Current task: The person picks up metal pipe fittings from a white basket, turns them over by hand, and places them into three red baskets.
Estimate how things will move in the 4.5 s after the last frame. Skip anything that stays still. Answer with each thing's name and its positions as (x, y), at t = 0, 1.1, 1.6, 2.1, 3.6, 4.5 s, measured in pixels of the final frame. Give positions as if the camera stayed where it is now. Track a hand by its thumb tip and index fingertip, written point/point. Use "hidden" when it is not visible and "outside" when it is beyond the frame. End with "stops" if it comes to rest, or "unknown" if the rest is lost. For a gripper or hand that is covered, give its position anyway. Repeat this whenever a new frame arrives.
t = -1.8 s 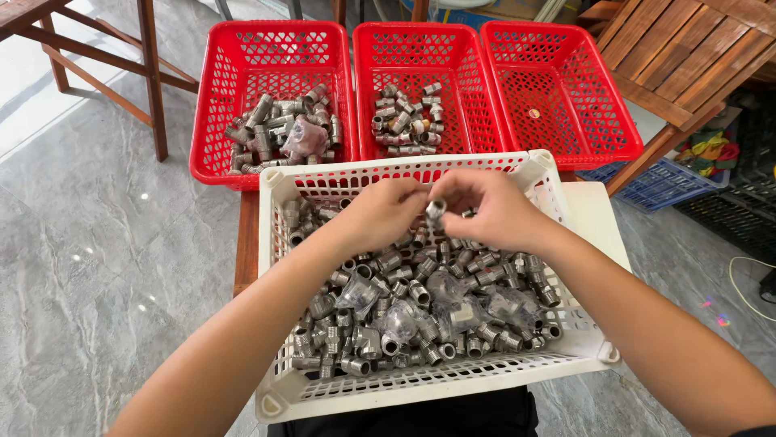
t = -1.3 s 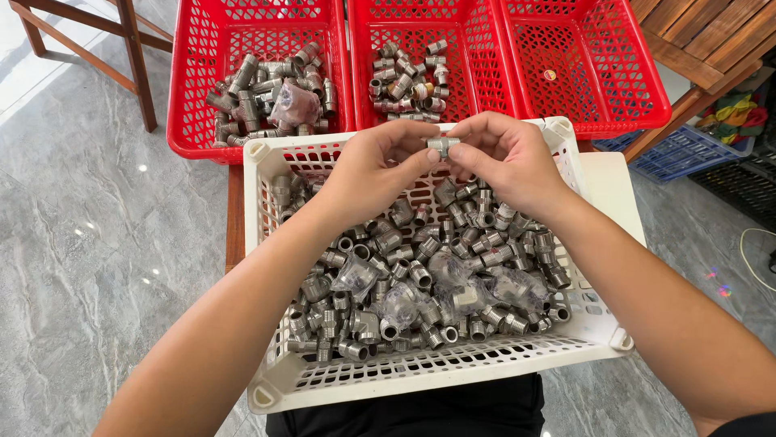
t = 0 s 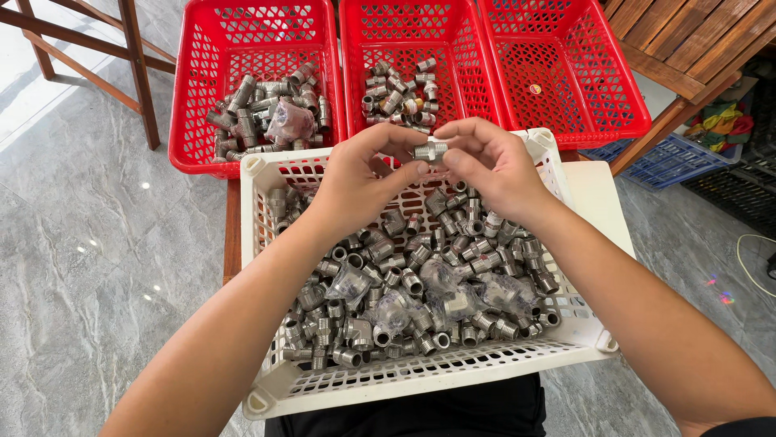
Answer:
left hand: (429, 165)/(423, 138) (436, 185)/(425, 147) (436, 186)/(425, 141) (445, 176)/(442, 151) (433, 159)/(433, 127) (411, 96)/(416, 96)
right hand: (443, 156)/(437, 136) (432, 179)/(434, 155) (445, 162)/(440, 131) (431, 178)/(439, 151) (439, 154)/(442, 132) (432, 103)/(422, 91)

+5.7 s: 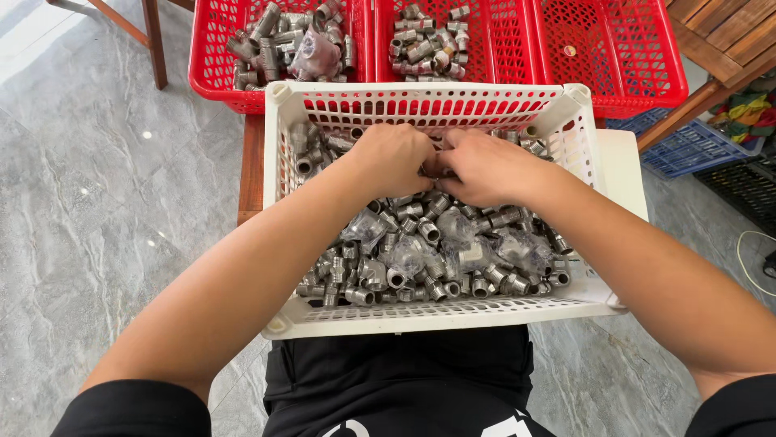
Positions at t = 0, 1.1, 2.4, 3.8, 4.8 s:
left hand: (424, 180)/(425, 173) (460, 99)/(462, 78) (465, 98)/(461, 80) (465, 99)/(470, 92) (473, 110)/(464, 73)
right hand: (438, 187)/(444, 175) (464, 114)/(472, 71) (470, 101)/(474, 80) (465, 117)/(476, 85) (478, 97)/(478, 70)

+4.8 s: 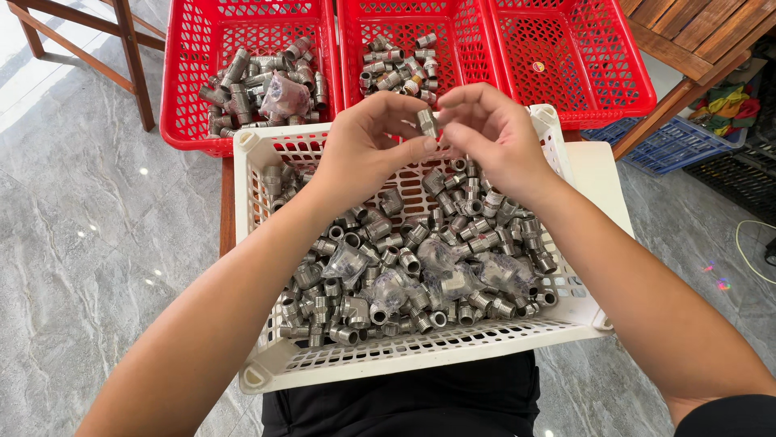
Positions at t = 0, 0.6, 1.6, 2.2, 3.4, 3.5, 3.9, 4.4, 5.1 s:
small steel hex pipe fitting: (427, 124) (434, 128) (429, 50) (453, 65) stops
pipe fitting with white tape: hidden hidden hidden hidden (449, 163) (443, 158) (442, 130) stops
left hand: (436, 147)/(425, 112) (428, 132)/(431, 116) (418, 80)/(426, 59) (446, 152)/(450, 149) (438, 180)/(444, 166) (438, 167)/(441, 150) (437, 145)/(431, 124) (432, 141)/(425, 112) (436, 145)/(435, 126)
right hand: (443, 132)/(440, 106) (425, 147)/(432, 118) (435, 66)/(429, 52) (477, 171)/(463, 165) (461, 158)/(447, 155) (458, 151)/(446, 152) (443, 143)/(443, 116) (444, 143)/(440, 122) (444, 152)/(446, 124)

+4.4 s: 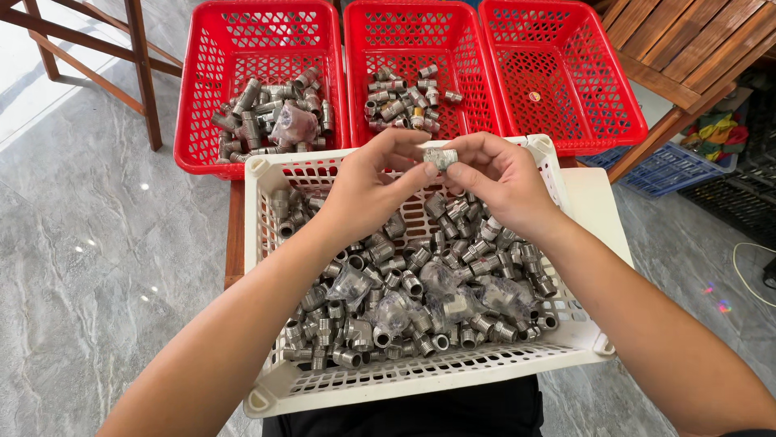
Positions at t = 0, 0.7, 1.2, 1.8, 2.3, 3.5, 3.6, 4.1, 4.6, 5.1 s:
pipe fitting with white tape: (440, 158) (441, 162) (443, 162) (444, 164) (444, 163) (446, 173) (444, 177) (444, 173) (433, 171) (448, 132)
left hand: (435, 168)/(428, 140) (438, 171)/(437, 153) (437, 176)/(434, 156) (441, 180)/(438, 160) (439, 176)/(437, 158) (435, 180)/(438, 146) (444, 179)/(441, 155) (446, 191)/(450, 154) (445, 193)/(435, 149) (449, 136)/(439, 114)
right hand: (446, 169)/(442, 149) (446, 177)/(448, 151) (446, 179)/(448, 151) (445, 183)/(448, 152) (448, 176)/(449, 147) (436, 189)/(443, 162) (433, 186)/(440, 162) (439, 193)/(443, 168) (458, 167)/(447, 153) (452, 146)/(453, 119)

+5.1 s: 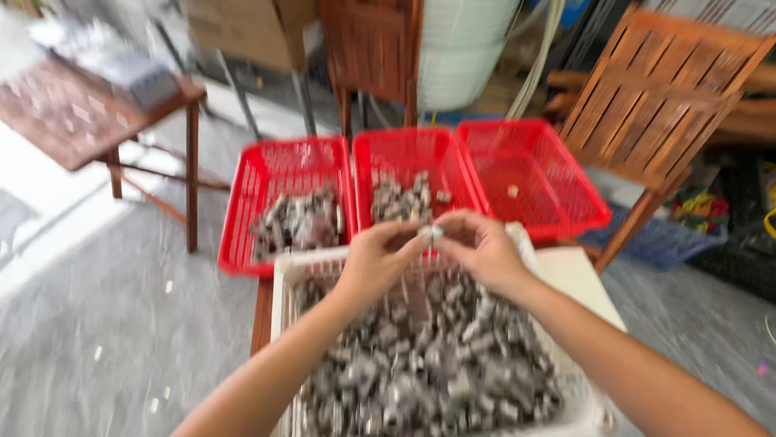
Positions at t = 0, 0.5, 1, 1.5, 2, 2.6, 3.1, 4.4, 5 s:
pipe fitting with white tape: (430, 233) (419, 182) hidden hidden hidden hidden hidden hidden hidden
left hand: (428, 238)/(421, 221) (415, 187)/(419, 176) (395, 199)/(399, 202) (428, 260)/(428, 254) (422, 319)/(421, 317) (431, 283)/(425, 258) (432, 274)/(428, 253) (433, 273)/(431, 256) (439, 288)/(429, 256)
right hand: (436, 243)/(434, 223) (423, 192)/(421, 178) (415, 197)/(404, 192) (437, 252)/(427, 245) (462, 309)/(457, 296) (433, 275)/(433, 258) (439, 269)/(438, 252) (443, 265)/(438, 248) (446, 263)/(439, 249)

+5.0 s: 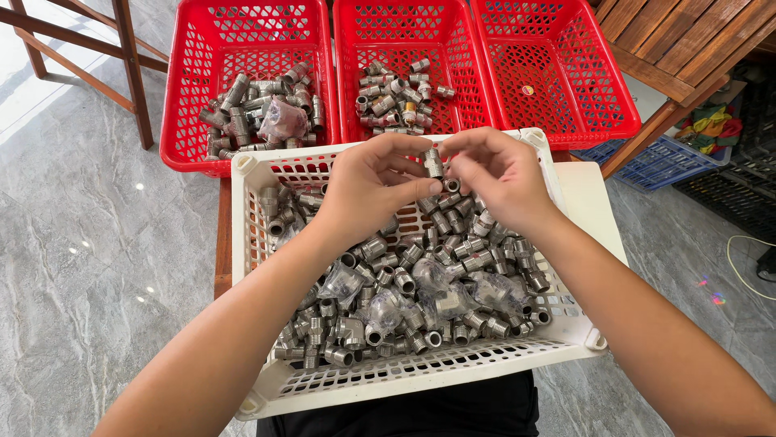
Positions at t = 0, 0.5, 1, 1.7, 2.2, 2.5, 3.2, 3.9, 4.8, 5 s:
straight threaded steel pipe fitting: (433, 163) (437, 169) (443, 161) (431, 167) (441, 156) (440, 154) (418, 93) (401, 93) hidden hidden
small steel pipe fitting: hidden hidden hidden hidden hidden hidden hidden hidden (425, 205) (434, 223)
left hand: (440, 192)/(430, 151) (441, 170)/(440, 149) (427, 178)/(436, 137) (439, 185)/(432, 153) (443, 179)/(429, 141) (437, 170)/(436, 143) (415, 108)/(416, 84) (398, 101)/(403, 94) (408, 244)/(408, 241) (416, 226)/(418, 222)
right hand: (450, 161)/(444, 143) (429, 184)/(433, 153) (434, 181)/(438, 150) (447, 166)/(445, 155) (446, 166)/(449, 141) (450, 167)/(449, 145) (425, 111)/(426, 87) (415, 98)/(409, 94) (449, 225)/(438, 222) (436, 234)/(435, 211)

